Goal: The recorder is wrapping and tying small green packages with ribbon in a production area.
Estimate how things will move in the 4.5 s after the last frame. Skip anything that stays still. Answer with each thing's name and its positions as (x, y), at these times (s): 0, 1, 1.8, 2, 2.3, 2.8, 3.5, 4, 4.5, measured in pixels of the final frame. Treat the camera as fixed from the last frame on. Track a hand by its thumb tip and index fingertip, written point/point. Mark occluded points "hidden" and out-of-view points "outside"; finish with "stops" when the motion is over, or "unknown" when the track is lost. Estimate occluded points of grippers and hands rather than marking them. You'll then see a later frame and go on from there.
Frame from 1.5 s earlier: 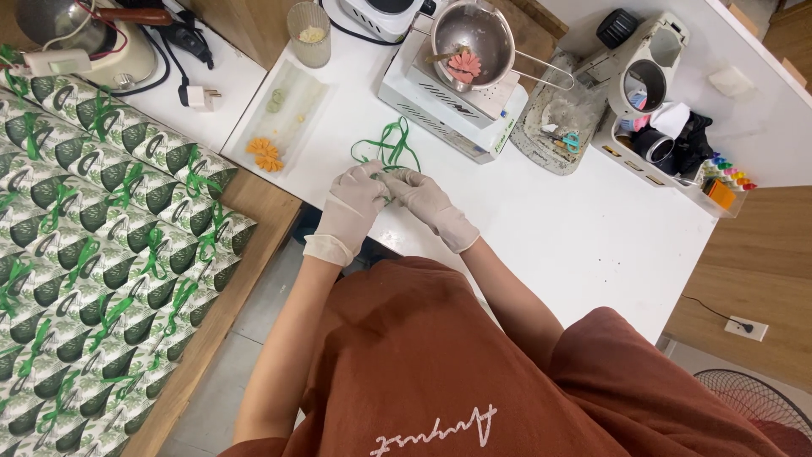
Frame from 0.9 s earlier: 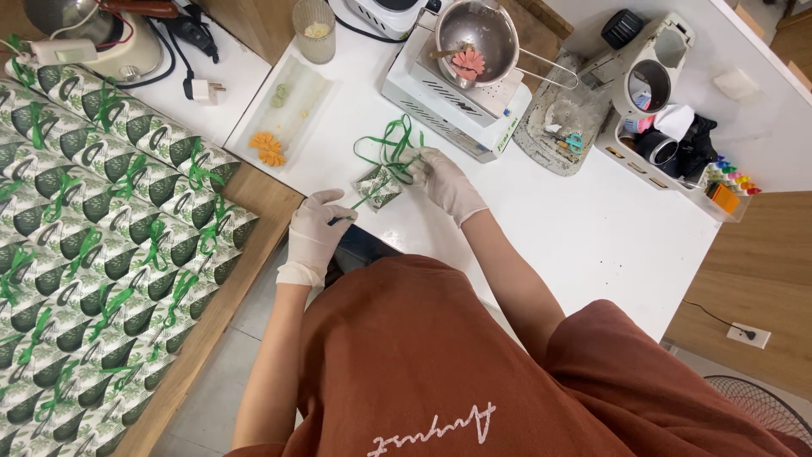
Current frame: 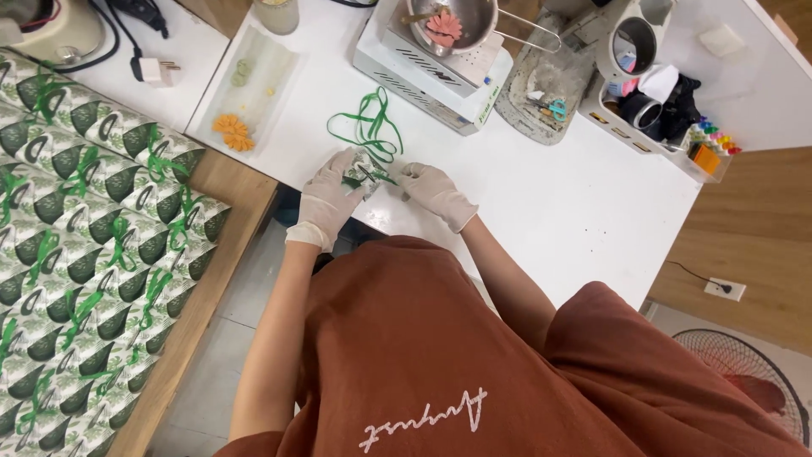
small green-and-white patterned package: (363, 175) (380, 194) (377, 194) (382, 188) (388, 197) (373, 198) (375, 187) stops
short green ribbon: (369, 176) (378, 193) (378, 187) (378, 179) (387, 188) (370, 188) (385, 181) (378, 169) (378, 170)
left hand: (364, 189)/(351, 149) (391, 206)/(366, 187) (392, 199)/(369, 194) (375, 193)/(373, 190) (364, 210)/(372, 191) (355, 200)/(348, 200) (370, 176)/(374, 171) (372, 169)/(359, 159) (372, 174)/(369, 166)
right hand: (392, 176)/(390, 180) (392, 193)/(376, 177) (389, 183)/(389, 182) (389, 178)/(391, 177) (403, 184)/(406, 181) (392, 193)/(396, 195) (390, 176)/(387, 172) (392, 169)/(389, 164) (390, 169)/(387, 164)

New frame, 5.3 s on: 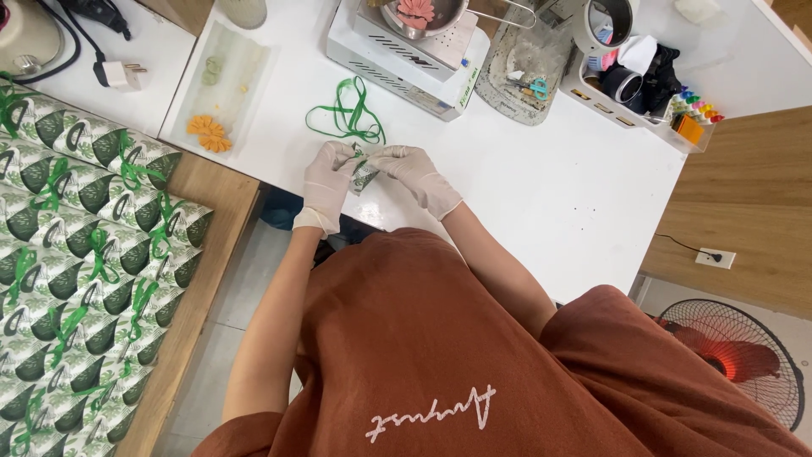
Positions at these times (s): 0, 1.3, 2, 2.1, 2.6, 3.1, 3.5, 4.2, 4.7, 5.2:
small green-and-white patterned package: (363, 175) (363, 171) (366, 184) (366, 185) (359, 189) (363, 193) (368, 194) (370, 188) (376, 187) (371, 180)
short green ribbon: (362, 161) (368, 158) (357, 171) (357, 171) hidden hidden hidden (372, 175) (371, 176) (370, 166)
left hand: (356, 162)/(354, 156) (356, 159)/(358, 155) (373, 175)/(368, 166) (371, 175)/(371, 167) (362, 181)/(361, 178) (360, 181)/(362, 179) (359, 179)/(363, 176) (365, 169)/(369, 166) (366, 169)/(369, 169) (361, 161)/(365, 158)
right hand: (371, 164)/(372, 161) (379, 150)/(373, 148) (362, 164)/(365, 161) (366, 167)/(365, 165) (366, 174)/(355, 167) (367, 177)/(353, 169) (369, 181)/(360, 173) (375, 166)/(369, 167) (374, 170)/(370, 167) (374, 158)/(369, 159)

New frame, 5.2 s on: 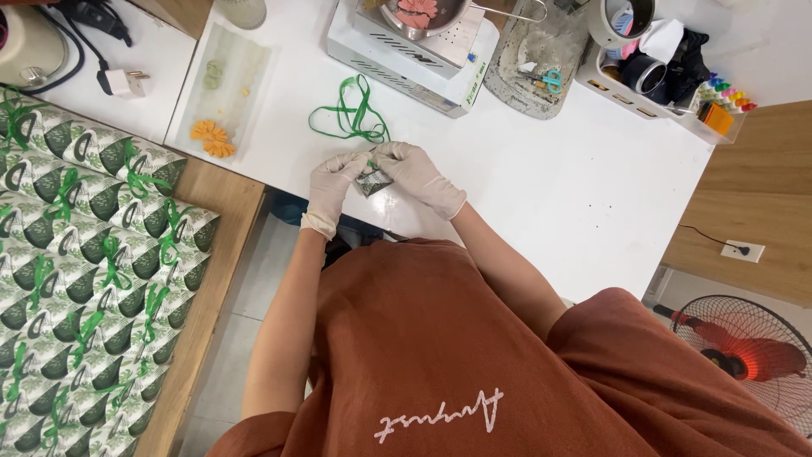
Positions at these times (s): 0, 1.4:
small green-and-white patterned package: (373, 179) (354, 169)
short green ribbon: (372, 165) (337, 177)
left hand: (363, 160)/(366, 158) (322, 173)/(334, 174)
right hand: (376, 157)/(371, 159) (347, 171)/(340, 165)

